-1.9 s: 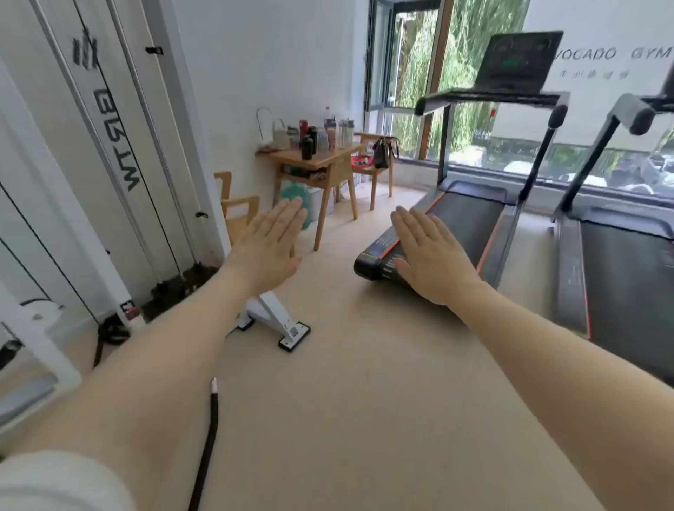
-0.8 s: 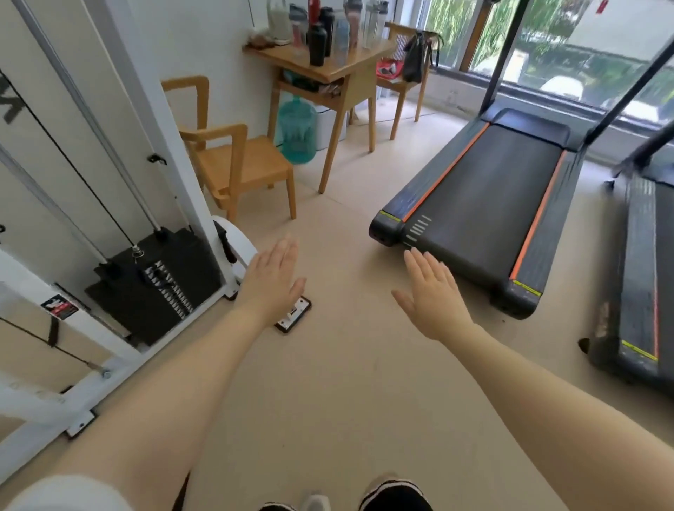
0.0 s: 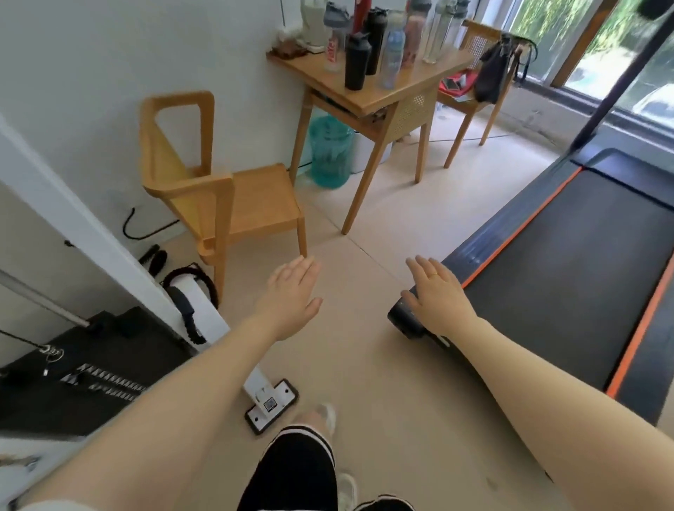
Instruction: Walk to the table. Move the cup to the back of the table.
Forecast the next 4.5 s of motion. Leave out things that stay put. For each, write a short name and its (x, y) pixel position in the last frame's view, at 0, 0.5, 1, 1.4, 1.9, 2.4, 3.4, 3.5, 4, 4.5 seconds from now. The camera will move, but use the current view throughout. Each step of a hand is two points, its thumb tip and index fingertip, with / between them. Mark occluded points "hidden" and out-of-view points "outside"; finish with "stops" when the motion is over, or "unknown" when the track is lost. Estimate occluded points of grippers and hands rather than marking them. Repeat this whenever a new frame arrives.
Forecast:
clear bottle with white lid and blue loop: (439, 32) (439, 32) (439, 32) (439, 32) (439, 32) (439, 32) (447, 18) stops
clear shaker with gray lid and gray lettering: (456, 25) (456, 25) (456, 25) (456, 25) (456, 25) (456, 25) (456, 19) (457, 18) (456, 13) (455, 10)
left hand: (321, 290)/(317, 254) (350, 135)/(350, 114) (413, 86)/(416, 74) (450, 55)/(449, 50) (466, 40)/(468, 39) (467, 36)/(466, 37) (462, 4)/outside (461, 4)/outside (455, 9)/outside (456, 10)/outside
right hand: (402, 287)/(408, 253) (414, 156)/(421, 143) (446, 111)/(460, 107) (470, 79)/(480, 81) (478, 61)/(483, 58) (471, 41)/(468, 40) (464, 14)/(447, 1) (464, 13)/(450, 1) (459, 11)/(448, 0) (455, 12)/outside

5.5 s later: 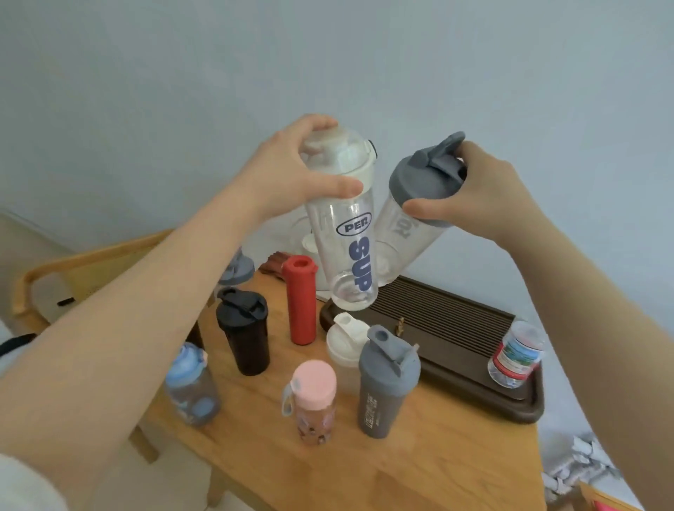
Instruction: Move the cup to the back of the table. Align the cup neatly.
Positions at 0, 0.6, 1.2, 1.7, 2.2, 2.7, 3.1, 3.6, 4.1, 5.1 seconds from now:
clear bottle with white lid and blue loop: (344, 219) (227, 171) (236, 181) (247, 230) (248, 235) (232, 220) (234, 229) (221, 234) (225, 250) (217, 256)
clear shaker with gray lid and gray lettering: (413, 211) (267, 179) (274, 223) (266, 252) (275, 253) stops
clear shaker with gray lid and red lettering: (236, 272) (236, 272) (236, 272) (236, 272) (236, 272) (229, 270) (237, 277) (187, 245) (252, 245) (253, 234)
tall red bottle: (301, 300) (301, 300) (301, 300) (301, 300) (301, 300) (301, 300) (301, 300) (301, 300) (301, 300) (296, 286)
left hand: (365, 184)/(343, 121) (236, 163)/(241, 121) (242, 170)/(240, 139) (248, 241)/(255, 215) (252, 241)/(256, 220) (235, 254)/(246, 234) (237, 281)/(246, 240) (185, 244)/(198, 206) (243, 254)/(268, 217) (231, 265)/(252, 236)
right hand: (405, 201)/(436, 167) (260, 165)/(289, 143) (264, 219)/(287, 198) (260, 255)/(276, 232) (269, 254)/(293, 238) (255, 227)/(293, 209) (237, 242)/(245, 215) (227, 243)/(236, 216) (229, 265)/(247, 236) (281, 281)/(299, 261)

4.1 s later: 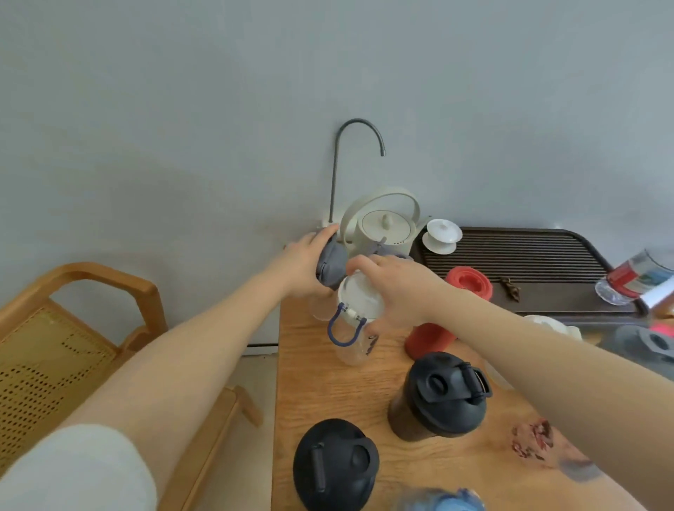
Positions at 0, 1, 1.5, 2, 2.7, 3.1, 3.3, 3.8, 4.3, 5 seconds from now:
clear bottle with white lid and blue loop: (358, 316) (353, 332) (349, 336) (349, 349) (398, 355) stops
clear shaker with gray lid and gray lettering: (388, 253) (388, 253) (388, 253) (388, 253) (388, 253) (388, 253) (388, 253) (388, 253) (388, 253) (363, 267)
clear shaker with gray lid and red lettering: (330, 274) (330, 258) (330, 258) (330, 258) (330, 258) (330, 258) (330, 258) (330, 258) (326, 257) (319, 256)
tall red bottle: (448, 311) (445, 309) (381, 332) (385, 326) stops
tall black shaker: (437, 397) (437, 397) (437, 397) (433, 398) (464, 370) (435, 300) (416, 284) (416, 281) (432, 288) (424, 284)
short black shaker: (335, 465) (335, 465) (335, 465) (335, 465) (346, 466) (472, 391) (469, 376) (453, 358) (431, 352) (431, 352)
left hand: (332, 294)/(335, 221) (365, 330)/(352, 267) (358, 329)/(340, 268) (371, 352)/(357, 286) (386, 503)/(352, 406) (518, 435)/(485, 332) (499, 411)/(478, 328) (463, 375)/(454, 314) (452, 273)/(436, 252) (322, 284)/(328, 221)
right hand: (364, 332)/(349, 270) (456, 319)/(443, 277) (371, 330)/(364, 277) (427, 414)/(409, 352) (493, 398)/(473, 324) (443, 312)/(442, 261) (424, 302)/(424, 257) (432, 297)/(425, 244) (434, 278)/(418, 238) (362, 283)/(354, 234)

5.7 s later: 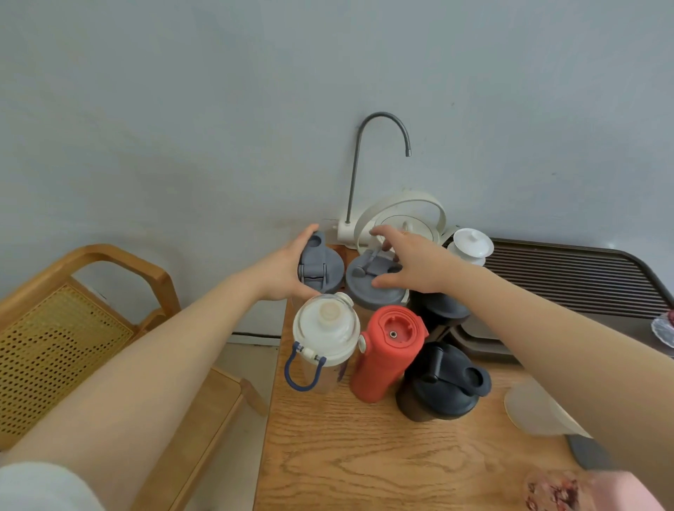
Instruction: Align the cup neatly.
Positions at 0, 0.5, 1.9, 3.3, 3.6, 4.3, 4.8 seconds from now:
clear shaker with gray lid and red lettering: (319, 270) (315, 268) (303, 264) stops
tall black shaker: (441, 310) (441, 310) (440, 305) (435, 296) (422, 293) (431, 287) (431, 287)
left hand: (329, 297)/(318, 222) (321, 291)/(313, 221) (335, 255)/(327, 194) (383, 293)/(382, 233) (380, 292)/(379, 228) (416, 310)/(403, 259) (407, 368)/(407, 288)
right hand: (372, 282)/(369, 233) (402, 265)/(355, 241) (430, 284)/(440, 228) (463, 314)/(412, 254) (413, 293)/(431, 250) (446, 416)/(438, 343) (451, 390)/(469, 323)

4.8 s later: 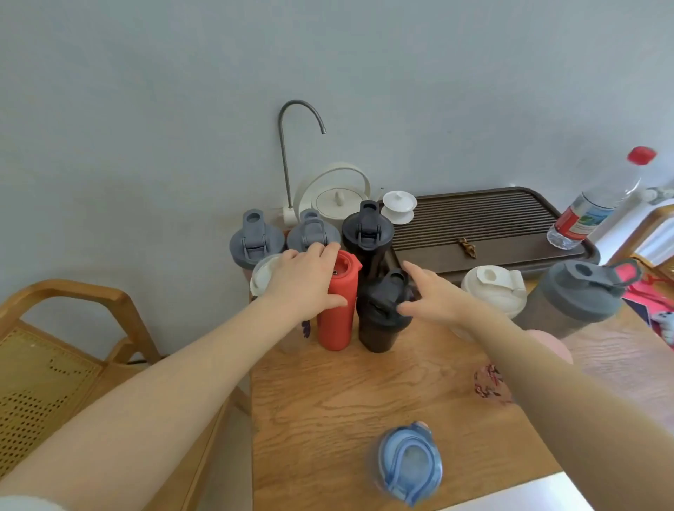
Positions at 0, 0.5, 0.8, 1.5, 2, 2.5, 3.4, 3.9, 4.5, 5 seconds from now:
clear bottle with white lid and blue loop: (272, 282) (272, 282) (272, 282) (295, 304) (296, 378) (284, 376) stops
tall red bottle: (337, 300) (339, 299) (340, 299) (338, 303) (347, 365) stops
short black shaker: (383, 311) (390, 288) (387, 307) (392, 313) stops
frosted white shaker: (492, 295) (492, 295) (492, 295) (492, 295) (492, 295) (492, 295) (509, 299) (536, 292) (405, 238) (256, 275)
large gray shaker with carry loop: (569, 299) (569, 299) (569, 299) (569, 299) (569, 299) (569, 299) (581, 300) (632, 285) (502, 228) (335, 256)
left hand: (351, 296)/(339, 234) (352, 296)/(344, 237) (350, 296)/(341, 236) (317, 301)/(282, 246) (315, 389)/(296, 310) (403, 422)/(404, 367) (521, 320)/(495, 258) (556, 307)/(513, 254) (415, 268)/(392, 161) (245, 303)/(272, 217)
right hand: (392, 309)/(398, 256) (400, 305)/(383, 250) (393, 312)/(375, 257) (332, 298)/(329, 244) (337, 368)/(335, 300) (425, 355)/(432, 298) (595, 303)/(629, 254) (646, 281)/(668, 235) (516, 201)/(529, 144) (329, 244)/(354, 201)

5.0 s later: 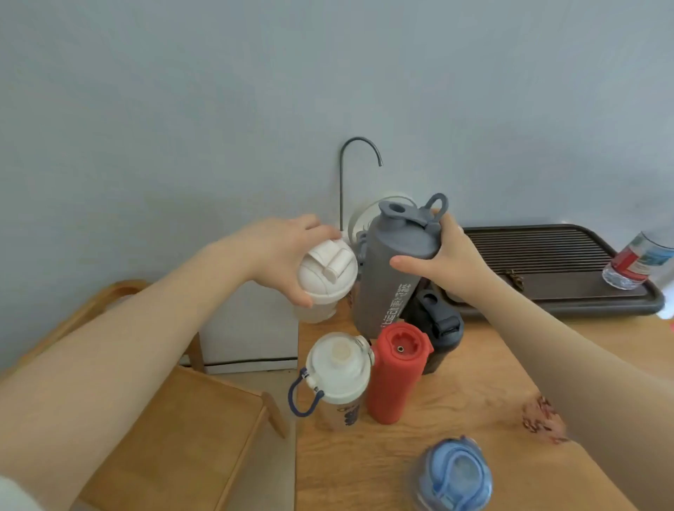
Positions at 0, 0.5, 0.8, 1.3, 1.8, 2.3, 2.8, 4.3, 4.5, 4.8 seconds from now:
clear bottle with white lid and blue loop: (339, 379) (339, 379) (339, 379) (339, 379) (339, 379) (339, 379) (339, 379) (330, 348) (331, 351) (323, 334)
tall red bottle: (396, 372) (396, 372) (396, 372) (396, 372) (396, 372) (396, 372) (396, 372) (375, 357) (377, 357) (393, 363)
short black shaker: (437, 330) (437, 330) (437, 330) (437, 330) (437, 330) (437, 330) (430, 309) (427, 319) stops
frosted white shaker: (324, 279) (326, 334) (327, 327) (317, 319) (328, 322) (327, 314) (327, 309) (327, 293) stops
large gray shaker with carry loop: (393, 269) (377, 301) (377, 301) (372, 302) (373, 300) (376, 294) stops
left hand: (315, 302)/(341, 232) (312, 357)/(344, 309) (308, 337)/(350, 307) (319, 334)/(330, 302) (330, 352)/(329, 284) (333, 342)/(318, 281) (336, 337)/(318, 277) (342, 366)/(339, 297) (343, 367)/(339, 295) (410, 396)/(407, 332)
right hand: (390, 257)/(413, 222) (373, 325)/(391, 269) (384, 313)/(390, 246) (389, 312)/(393, 287) (386, 316)/(400, 290) (412, 310)/(425, 267) (419, 340)/(441, 291) (372, 359)/(376, 302) (372, 359)/(375, 295) (410, 350)/(415, 301)

